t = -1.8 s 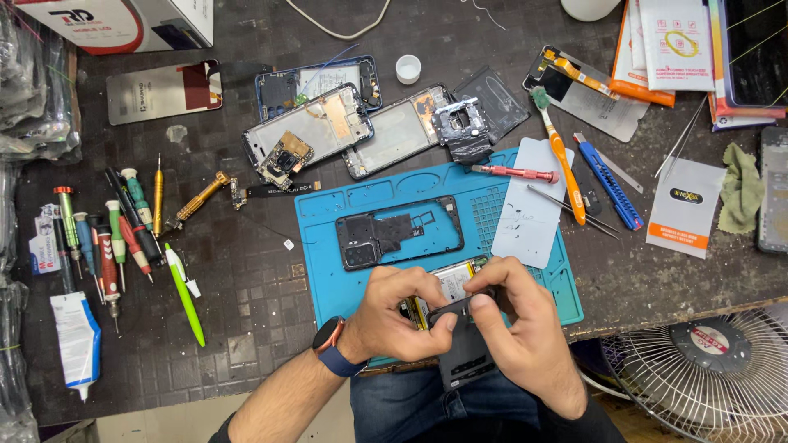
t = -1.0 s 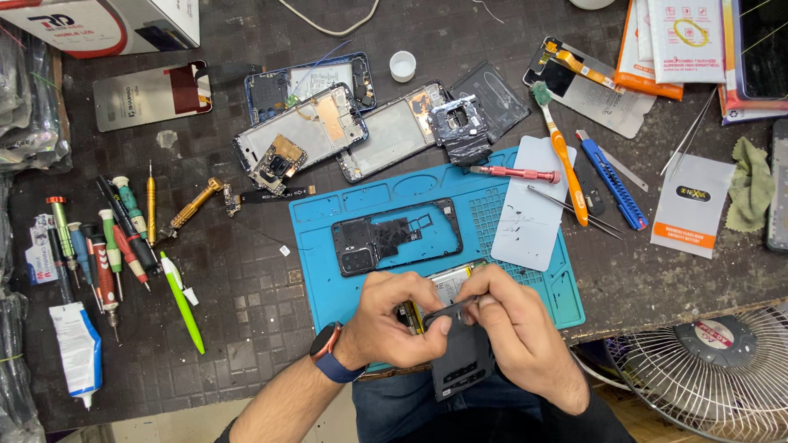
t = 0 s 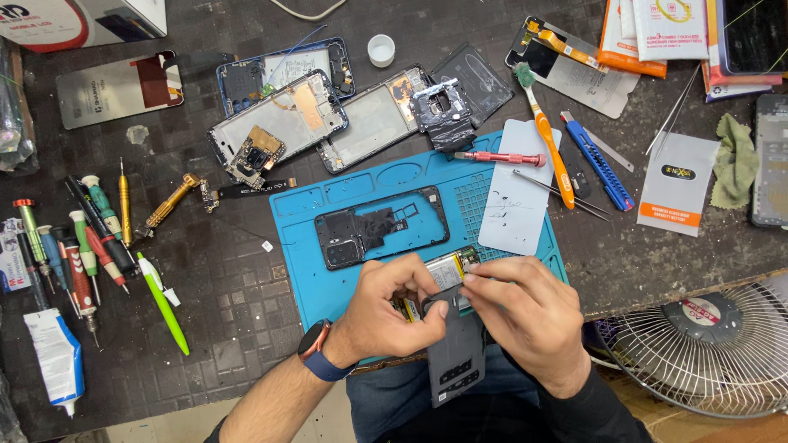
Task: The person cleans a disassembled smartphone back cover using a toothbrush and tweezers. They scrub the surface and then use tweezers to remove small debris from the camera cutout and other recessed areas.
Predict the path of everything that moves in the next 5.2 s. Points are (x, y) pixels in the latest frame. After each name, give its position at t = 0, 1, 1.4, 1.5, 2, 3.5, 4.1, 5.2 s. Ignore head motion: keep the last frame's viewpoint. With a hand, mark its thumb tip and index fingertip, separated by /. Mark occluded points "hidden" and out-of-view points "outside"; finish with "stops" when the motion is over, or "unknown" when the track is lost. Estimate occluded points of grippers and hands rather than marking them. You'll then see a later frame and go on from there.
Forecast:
dark gray phone back cover: (454, 346) (448, 348) (444, 343) (442, 342) (468, 321) (464, 329) (442, 336) (432, 315)
dark metal tweezers: (561, 194) (561, 194) (561, 194) (561, 194) (561, 194) (561, 194) (558, 194) (523, 290)
left hand: (444, 309)/(427, 299) (424, 297)/(413, 287) (418, 294)/(404, 286) (419, 294)/(405, 287) (445, 287)/(445, 276) (450, 310)/(452, 293) (453, 287)/(462, 280) (411, 243)/(433, 226)
right hand: (465, 290)/(474, 278) (587, 267)/(555, 274) (589, 247)/(596, 257) (561, 237)/(581, 242) (473, 314)/(482, 289) (501, 284)/(504, 279) (568, 221)/(574, 203) (506, 330)/(511, 305)

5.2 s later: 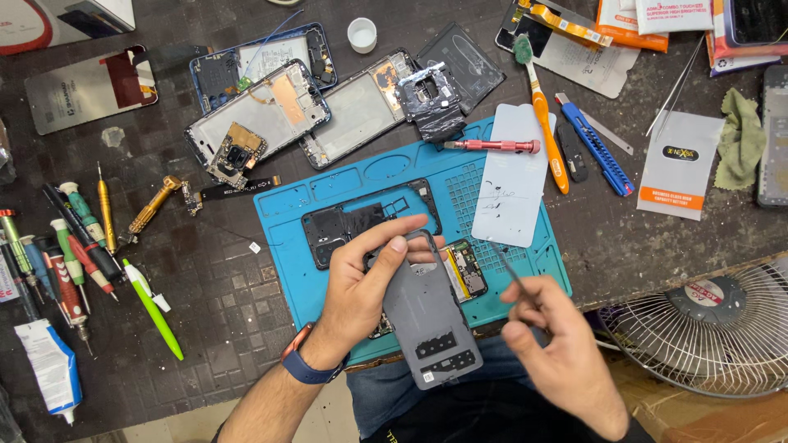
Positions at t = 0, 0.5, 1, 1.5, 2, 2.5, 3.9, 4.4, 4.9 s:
dark gray phone back cover: (426, 313) (431, 304) (416, 344) (417, 333) (424, 321) (427, 330) (428, 342) stops
dark metal tweezers: (520, 283) (475, 284) (517, 312) (550, 363) (510, 336) (489, 324) (518, 330) (504, 320) (495, 313)
left hand: (401, 240)/(425, 220) (399, 288)/(430, 218) (417, 367)/(423, 303) (415, 344)/(427, 295) (432, 303)/(429, 264) (437, 313)/(434, 275) (449, 322)/(428, 282) (464, 334)/(452, 291) (458, 338)/(450, 310)
right hand: (503, 323)/(508, 298) (478, 317)/(470, 318) (521, 321)/(511, 311) (561, 349)/(541, 336) (490, 332)/(497, 314) (467, 315)/(480, 307) (479, 314)/(495, 291) (477, 317)/(484, 297) (470, 314)/(481, 292)

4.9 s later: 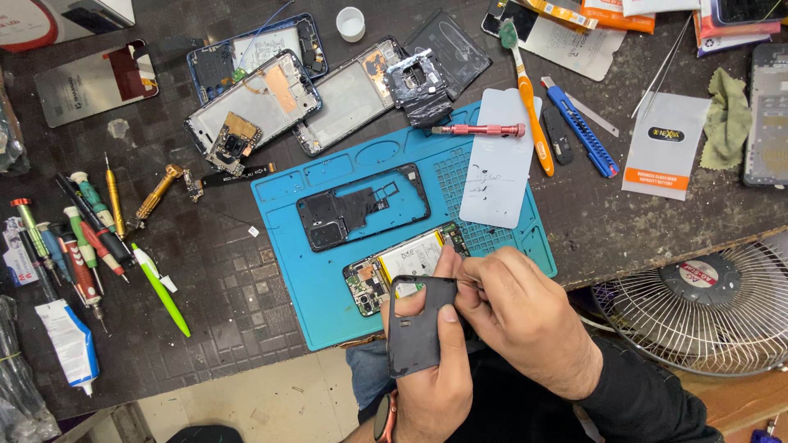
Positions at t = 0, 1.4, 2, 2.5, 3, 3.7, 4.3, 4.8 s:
dark gray phone back cover: (421, 324) (426, 329) (425, 325) (437, 329) (436, 321) (424, 316) (414, 311) (419, 314)
dark metal tweezers: (478, 288) (484, 295) (486, 297) (480, 303) (479, 300) hidden hidden (515, 310)
left hand: (447, 315)/(439, 289) (448, 318)/(438, 307) (447, 318)/(438, 297) (454, 351)/(434, 289) (446, 331)/(439, 292) (432, 329)/(438, 286) (408, 317)/(407, 266) (428, 323)/(432, 269)
right hand: (458, 292)/(467, 271) (455, 296)/(463, 278) (459, 296)/(462, 277) (456, 301)/(466, 282) (458, 289)/(472, 278) (476, 293)/(478, 289) (548, 244)/(554, 267) (466, 295)/(473, 269)

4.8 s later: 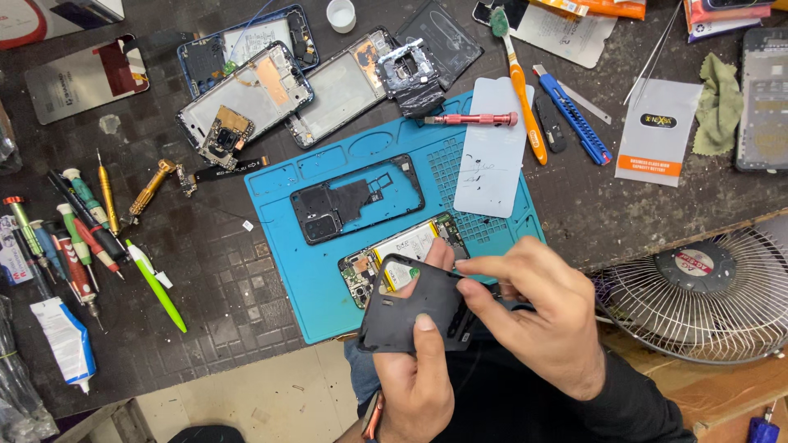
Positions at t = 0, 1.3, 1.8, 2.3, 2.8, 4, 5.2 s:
dark gray phone back cover: (416, 308) (429, 328) (412, 311) (406, 309) (415, 307) (425, 283) (413, 283)
dark metal tweezers: (512, 303) (497, 293) (509, 294) (521, 295) (487, 296) (451, 259) hidden
left hand: (425, 317)/(429, 263) (448, 329)/(438, 271) (408, 319)/(408, 265) (407, 315)/(399, 262) (427, 321)/(423, 278) (443, 283)/(430, 254) (449, 286)/(447, 265)
right hand: (463, 288)/(469, 262) (469, 278)/(479, 273) (524, 312)/(523, 319) (482, 288)/(488, 267) (466, 288)/(475, 272) (446, 272)/(461, 254) (628, 200)/(641, 240)

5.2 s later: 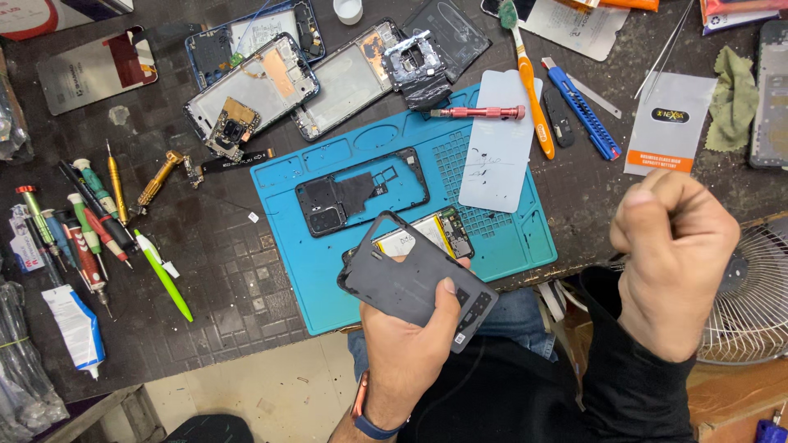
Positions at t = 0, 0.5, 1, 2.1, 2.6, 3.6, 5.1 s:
dark gray phone back cover: (414, 279) (418, 285) (430, 285) (435, 295) (443, 300) (423, 298) (418, 304)
dark metal tweezers: hidden (506, 281) (489, 278) (510, 267) (512, 267) (482, 280) (525, 291)
left hand: (450, 282)/(448, 261) (465, 289)/(457, 270) (465, 288)/(444, 265) (466, 295)/(460, 273) (471, 288)/(463, 265) (458, 304)/(453, 280) (455, 316)/(432, 271)
right hand: (633, 195)/(646, 236) (471, 274)/(472, 255) (464, 269)/(466, 251) (477, 262)/(469, 252) (472, 270)/(469, 251) (461, 273)/(475, 260) (481, 284)/(483, 249)

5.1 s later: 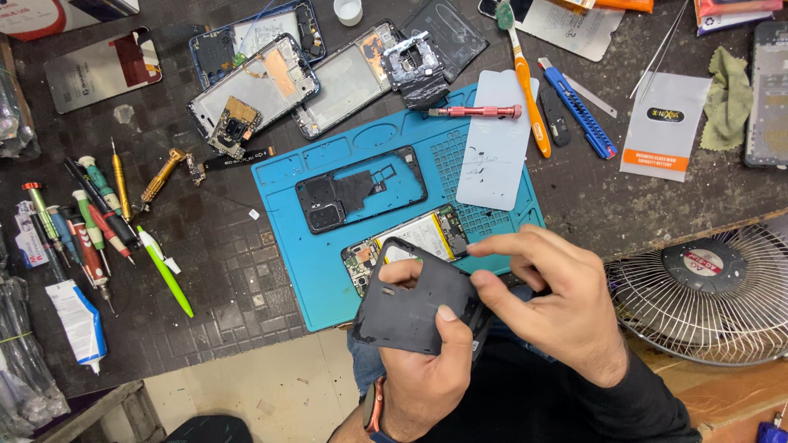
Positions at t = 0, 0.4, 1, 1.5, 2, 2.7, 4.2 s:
dark gray phone back cover: (416, 300) (436, 298) (428, 301) (435, 296) (432, 292) (417, 296) (428, 300)
dark metal tweezers: (522, 288) (504, 283) (499, 286) (504, 282) (488, 281) (488, 284) (498, 290)
left hand: (453, 313)/(430, 268) (462, 313)/(446, 282) (460, 311)/(442, 280) (460, 309)/(441, 281) (455, 305)/(441, 282) (452, 303)/(447, 278) (458, 311)/(455, 282)
right hand: (478, 281)/(481, 247) (475, 283)/(480, 264) (471, 279)/(471, 261) (472, 283)/(473, 262) (458, 276)/(464, 253) (457, 272)/(477, 263) (467, 280)/(473, 263)

